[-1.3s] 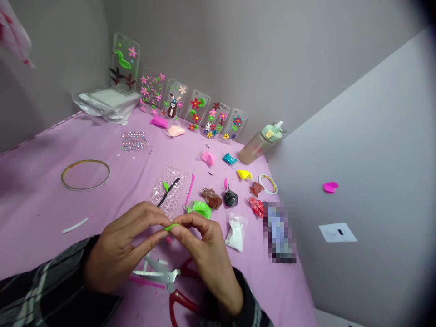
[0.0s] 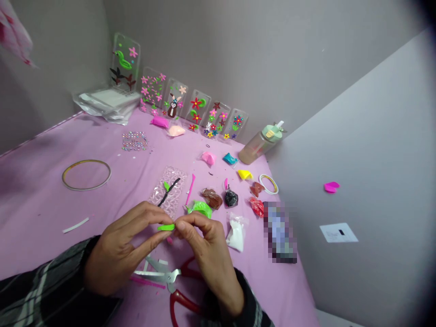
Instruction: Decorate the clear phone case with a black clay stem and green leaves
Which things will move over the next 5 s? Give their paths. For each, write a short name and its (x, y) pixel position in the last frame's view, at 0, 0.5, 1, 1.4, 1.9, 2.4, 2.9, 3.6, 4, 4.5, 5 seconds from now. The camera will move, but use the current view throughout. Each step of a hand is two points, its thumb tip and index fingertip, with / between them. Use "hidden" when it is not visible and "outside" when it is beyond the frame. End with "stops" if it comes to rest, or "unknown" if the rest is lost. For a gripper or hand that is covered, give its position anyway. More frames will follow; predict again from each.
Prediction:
small green clay leaf: (167, 228) (167, 227) (169, 229) (176, 228) (170, 228) stops
left hand: (171, 227)/(175, 226) (169, 226)/(173, 223) (169, 224)/(174, 228) (169, 225)/(173, 230) (167, 223)/(171, 229) (172, 224)/(170, 224) (168, 223)/(165, 228) (165, 217)/(161, 229) (166, 217)/(161, 231) (166, 218)/(160, 232) (170, 221)/(164, 232)
right hand: (172, 221)/(168, 238) (171, 224)/(169, 235) (168, 227)/(168, 236) (163, 227)/(165, 233) (168, 224)/(166, 235) (173, 223)/(171, 233) (173, 223)/(171, 232) (173, 225)/(170, 222) (173, 223)/(169, 227) (171, 224)/(167, 228) (176, 222)/(171, 232)

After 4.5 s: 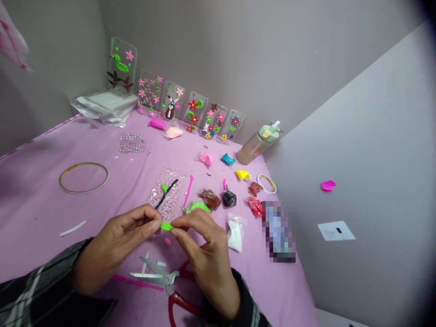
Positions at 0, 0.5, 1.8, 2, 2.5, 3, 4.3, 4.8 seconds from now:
left hand: (163, 220)/(158, 234) (167, 222)/(161, 234) (168, 223)/(165, 227) (165, 222)/(163, 228) (168, 223)/(166, 227) (171, 227)/(167, 228) (171, 224)/(165, 232) (168, 219)/(165, 224)
right hand: (168, 226)/(164, 230) (173, 223)/(168, 234) (169, 226)/(167, 231) (173, 221)/(172, 211) (170, 226)/(170, 233) (168, 228)/(168, 233) (163, 232)/(164, 239) (165, 230)/(166, 238)

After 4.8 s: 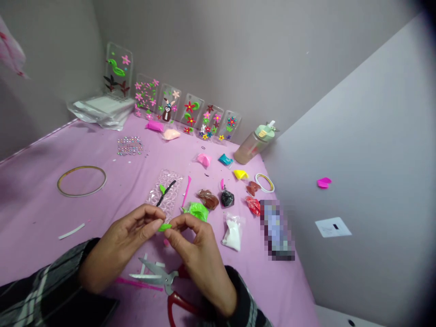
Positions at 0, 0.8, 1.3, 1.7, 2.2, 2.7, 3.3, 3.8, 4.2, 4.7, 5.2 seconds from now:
small green clay leaf: (166, 227) (167, 228) (163, 224) (172, 191) stops
left hand: (166, 219)/(163, 225) (165, 223)/(162, 233) (161, 216)/(160, 225) (151, 203)/(156, 207) (153, 197)/(159, 198) (154, 202)/(165, 201) (154, 202)/(168, 196) (156, 203)/(169, 197) (156, 203)/(170, 196) (155, 202)/(168, 198) (137, 188)/(118, 207)
right hand: (163, 230)/(164, 238) (155, 230)/(161, 238) (159, 222)/(163, 226) (172, 192)/(173, 195) (171, 194)/(169, 197) (171, 196)/(170, 197) (169, 195)/(171, 198) (172, 194)/(171, 193) (175, 192)/(172, 191) (180, 190)/(175, 191) (189, 223)/(192, 239)

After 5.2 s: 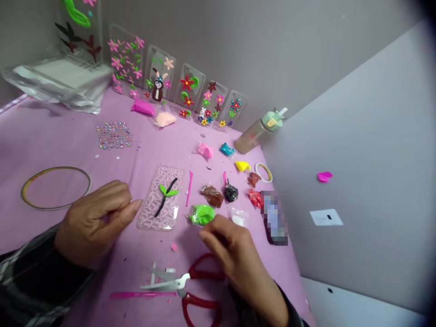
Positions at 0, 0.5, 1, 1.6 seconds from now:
long pink sculpting tool: (144, 294) (144, 294) (160, 271) (159, 257)
left hand: (136, 198)/(115, 224) (130, 278)/(123, 281) (134, 277)/(120, 290) (141, 255)/(129, 264)
right hand: (200, 231)/(205, 249) (183, 296)/(183, 294) (173, 321)/(175, 278) (209, 214)/(203, 220)

